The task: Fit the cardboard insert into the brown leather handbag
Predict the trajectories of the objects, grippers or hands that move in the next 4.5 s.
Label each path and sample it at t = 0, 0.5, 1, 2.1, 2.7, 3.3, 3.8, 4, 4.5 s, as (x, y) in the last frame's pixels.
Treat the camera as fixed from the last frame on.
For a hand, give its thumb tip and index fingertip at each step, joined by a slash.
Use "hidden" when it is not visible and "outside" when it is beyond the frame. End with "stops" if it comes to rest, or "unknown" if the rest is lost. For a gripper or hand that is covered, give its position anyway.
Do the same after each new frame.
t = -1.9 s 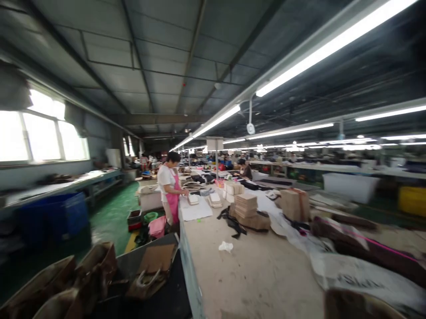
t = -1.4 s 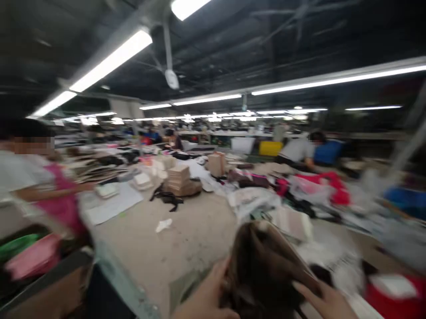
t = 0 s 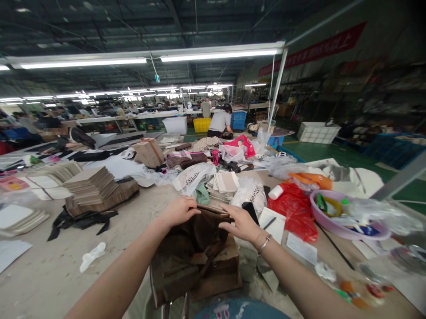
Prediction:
left hand: (201, 211)/(195, 214) (200, 212)/(194, 215) (203, 207)/(195, 212) (207, 206)/(199, 209) (207, 204)/(202, 207) (200, 210)/(195, 209) (200, 202)/(196, 205) stops
right hand: (222, 226)/(219, 206) (219, 216)/(220, 218) (221, 214)/(221, 209) (218, 210)/(223, 216) (212, 214)/(214, 205) (212, 204)/(217, 209) (212, 204)/(218, 210) (212, 204)/(218, 210) (205, 207)/(206, 201)

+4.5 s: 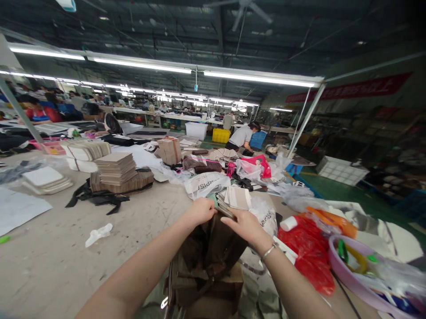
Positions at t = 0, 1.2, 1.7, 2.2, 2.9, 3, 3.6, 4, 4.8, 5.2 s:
brown leather handbag: (210, 261) (213, 263) (215, 263) (214, 263) (214, 264) (215, 263) (213, 262) (210, 262) (217, 258) (217, 257)
left hand: (216, 212)/(211, 213) (219, 217)/(218, 218) (220, 213)/(215, 215) (219, 213)/(214, 215) (219, 211)/(213, 213) (219, 212)/(214, 213) (220, 219)/(217, 207) (204, 221)/(206, 221) (216, 216)/(217, 217) (218, 219)/(219, 213)
right hand: (223, 218)/(223, 212) (236, 223)/(238, 227) (230, 233)/(235, 218) (225, 216)/(230, 221) (225, 214)/(228, 218) (223, 220)/(227, 218) (225, 212)/(227, 216) (226, 217)/(228, 220) (227, 216)/(228, 218) (228, 213)/(230, 217)

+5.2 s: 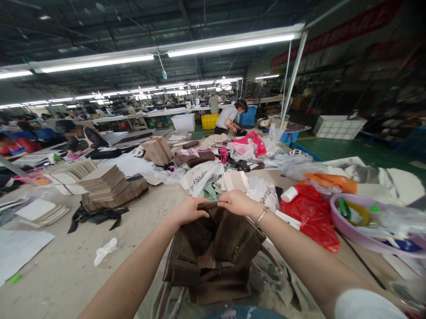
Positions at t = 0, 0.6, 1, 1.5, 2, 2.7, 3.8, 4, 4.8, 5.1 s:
left hand: (209, 213)/(211, 206) (211, 204)/(213, 205) (209, 203)/(211, 205) (212, 202)/(212, 205) (214, 206)/(215, 201) (204, 206)/(205, 207) (210, 205)/(205, 208) (210, 206)/(205, 207) (200, 205)/(201, 209) (201, 204)/(203, 208)
right hand: (218, 205)/(222, 207) (219, 213)/(220, 204) (216, 213)/(214, 203) (220, 202)/(219, 204) (216, 204)/(213, 203) (217, 200)/(214, 201) (217, 200)/(216, 201) (217, 202)/(215, 203) (211, 201)/(213, 201) (211, 210)/(212, 202)

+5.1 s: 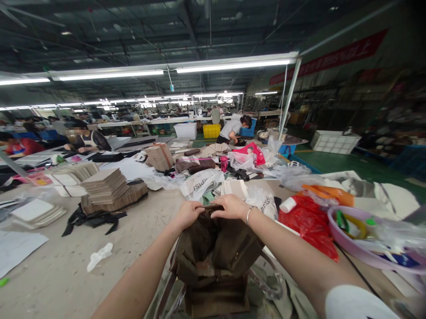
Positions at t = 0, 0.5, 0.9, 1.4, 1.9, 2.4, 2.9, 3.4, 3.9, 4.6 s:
left hand: (203, 209)/(204, 213) (202, 210)/(202, 213) (210, 216)/(211, 204) (212, 207)/(211, 208) (211, 209)/(213, 209) (211, 208)/(213, 208) (211, 204)/(211, 206) (213, 205)/(211, 206) (212, 205)/(210, 206) (216, 207)/(219, 209)
right hand: (212, 215)/(213, 208) (217, 207)/(218, 208) (217, 208)/(217, 209) (213, 212)/(219, 210) (216, 208)/(217, 209) (216, 207)/(218, 209) (213, 205)/(212, 205) (215, 204)/(213, 205) (220, 210)/(221, 209) (219, 223)/(218, 206)

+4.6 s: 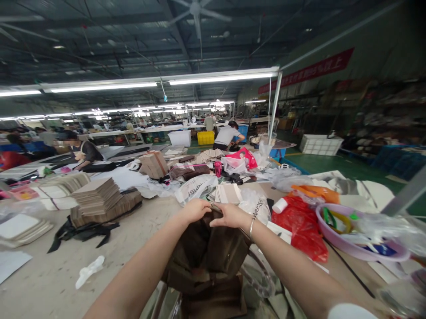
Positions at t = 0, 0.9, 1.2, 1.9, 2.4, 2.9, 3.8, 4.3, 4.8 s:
brown leather handbag: (206, 261) (190, 226) (203, 242) (201, 270) (207, 258) (217, 256) (212, 258) (212, 255) (215, 252)
right hand: (212, 225)/(211, 209) (238, 252)/(224, 236) (246, 255)/(249, 261) (229, 256)/(223, 249) (239, 255)/(230, 247) (268, 279)/(256, 261) (210, 232)/(213, 231) (210, 214)/(215, 215) (208, 211)/(213, 210)

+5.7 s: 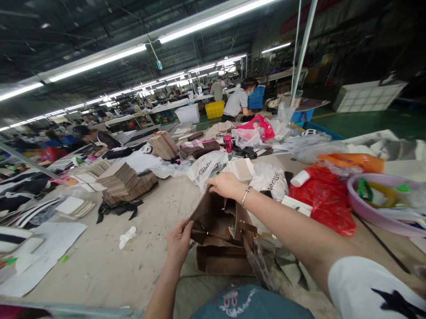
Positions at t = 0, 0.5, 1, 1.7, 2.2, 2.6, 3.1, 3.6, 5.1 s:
left hand: (192, 222)/(194, 221) (192, 220)/(190, 210) (189, 210)/(191, 214) (197, 202)/(196, 210) (204, 196)/(203, 203) (210, 197)/(209, 195) (207, 191)/(208, 195) (207, 190)/(207, 195) (213, 182)/(211, 186)
right hand: (212, 190)/(208, 183) (209, 188)/(211, 186) (208, 189)/(211, 187) (208, 191)/(212, 187) (209, 190)/(212, 188) (209, 190)/(212, 188) (217, 193)/(211, 183) (215, 183)/(218, 183) (245, 237)/(248, 201)

